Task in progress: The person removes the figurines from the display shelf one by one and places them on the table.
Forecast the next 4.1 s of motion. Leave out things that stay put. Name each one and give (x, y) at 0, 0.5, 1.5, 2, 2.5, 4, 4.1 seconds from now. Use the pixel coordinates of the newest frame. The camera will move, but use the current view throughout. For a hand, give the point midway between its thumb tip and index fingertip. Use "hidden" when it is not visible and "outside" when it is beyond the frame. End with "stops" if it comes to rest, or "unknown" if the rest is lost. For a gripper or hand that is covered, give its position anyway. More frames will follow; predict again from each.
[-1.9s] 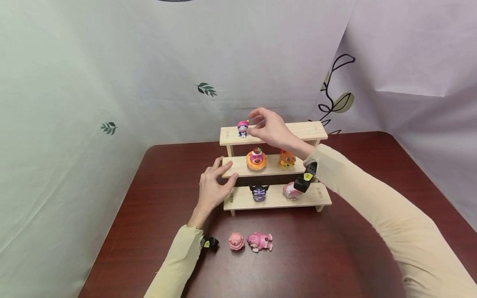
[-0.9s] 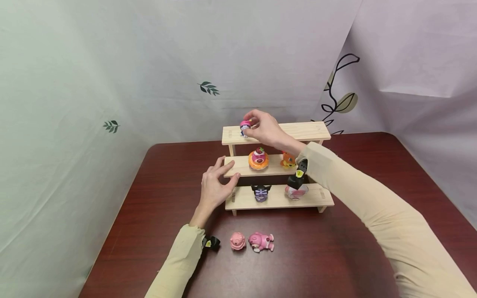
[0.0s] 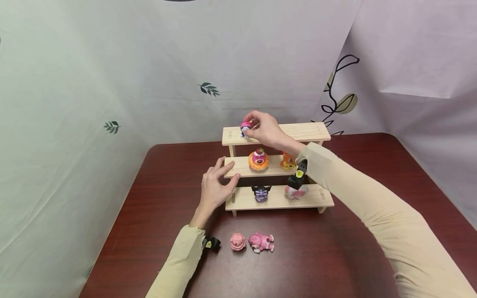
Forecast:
small figurine with pink hat: (245, 129) (246, 130) (255, 136) (261, 138) (265, 143) (279, 168) (279, 170)
right hand: (241, 127) (242, 128) (250, 134) (257, 137) (261, 141) (276, 168) (276, 171)

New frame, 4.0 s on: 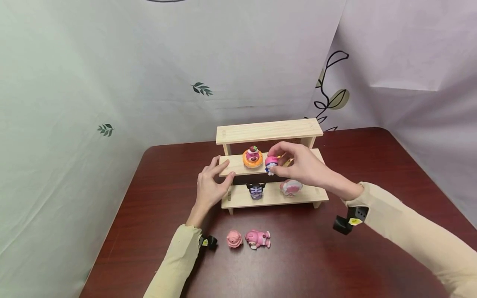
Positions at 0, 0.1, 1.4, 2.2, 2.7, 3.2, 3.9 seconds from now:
small figurine with pink hat: (271, 165) (272, 167) (280, 198) (280, 214) (280, 222) (280, 229) (278, 233)
right hand: (269, 165) (269, 168) (277, 199) (277, 217) (277, 226) (278, 233) (276, 237)

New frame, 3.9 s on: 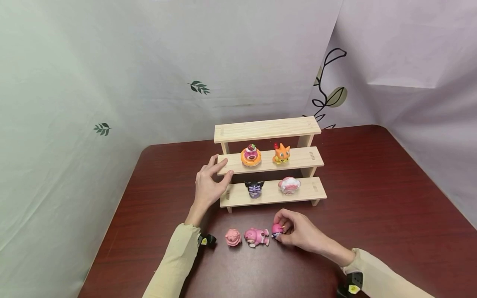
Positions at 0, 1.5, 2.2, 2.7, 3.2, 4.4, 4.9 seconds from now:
right hand: (274, 236) (273, 238) (282, 236) (287, 224) (295, 191) (293, 164) (291, 160)

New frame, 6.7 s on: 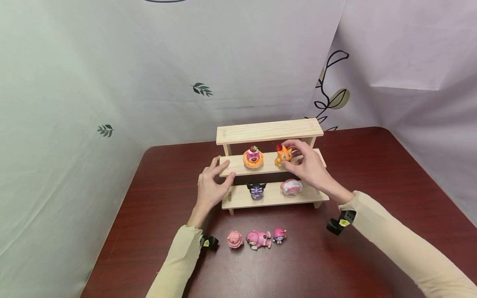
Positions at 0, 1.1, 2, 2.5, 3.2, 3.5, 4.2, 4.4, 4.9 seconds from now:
orange dragon figurine with red-tipped tail: (284, 156) (286, 157) (292, 164) (300, 171) (305, 187) (306, 195) (306, 209) (306, 214) (305, 221)
right hand: (281, 155) (283, 157) (291, 164) (298, 173) (306, 190) (305, 198) (306, 215) (306, 218) (305, 227)

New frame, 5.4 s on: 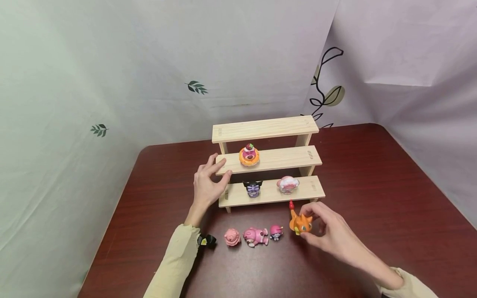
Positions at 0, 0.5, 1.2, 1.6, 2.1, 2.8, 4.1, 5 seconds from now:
right hand: (301, 229) (300, 231) (295, 231) (294, 231) (292, 233) (291, 232) (288, 195) (271, 165)

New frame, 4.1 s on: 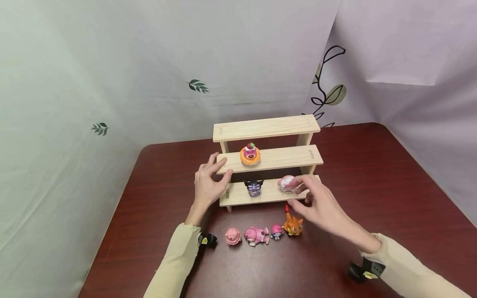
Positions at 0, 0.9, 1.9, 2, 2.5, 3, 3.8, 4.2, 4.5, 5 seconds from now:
pink bear on orange tart figurine: (250, 155) (250, 155) (250, 155) (250, 155) (250, 155) (250, 155) (250, 155) (253, 155) (256, 156) (261, 156)
right hand: (289, 195) (272, 164) (259, 155) (257, 155) (251, 154) (249, 153) (247, 153) (250, 154) (253, 154) (259, 154)

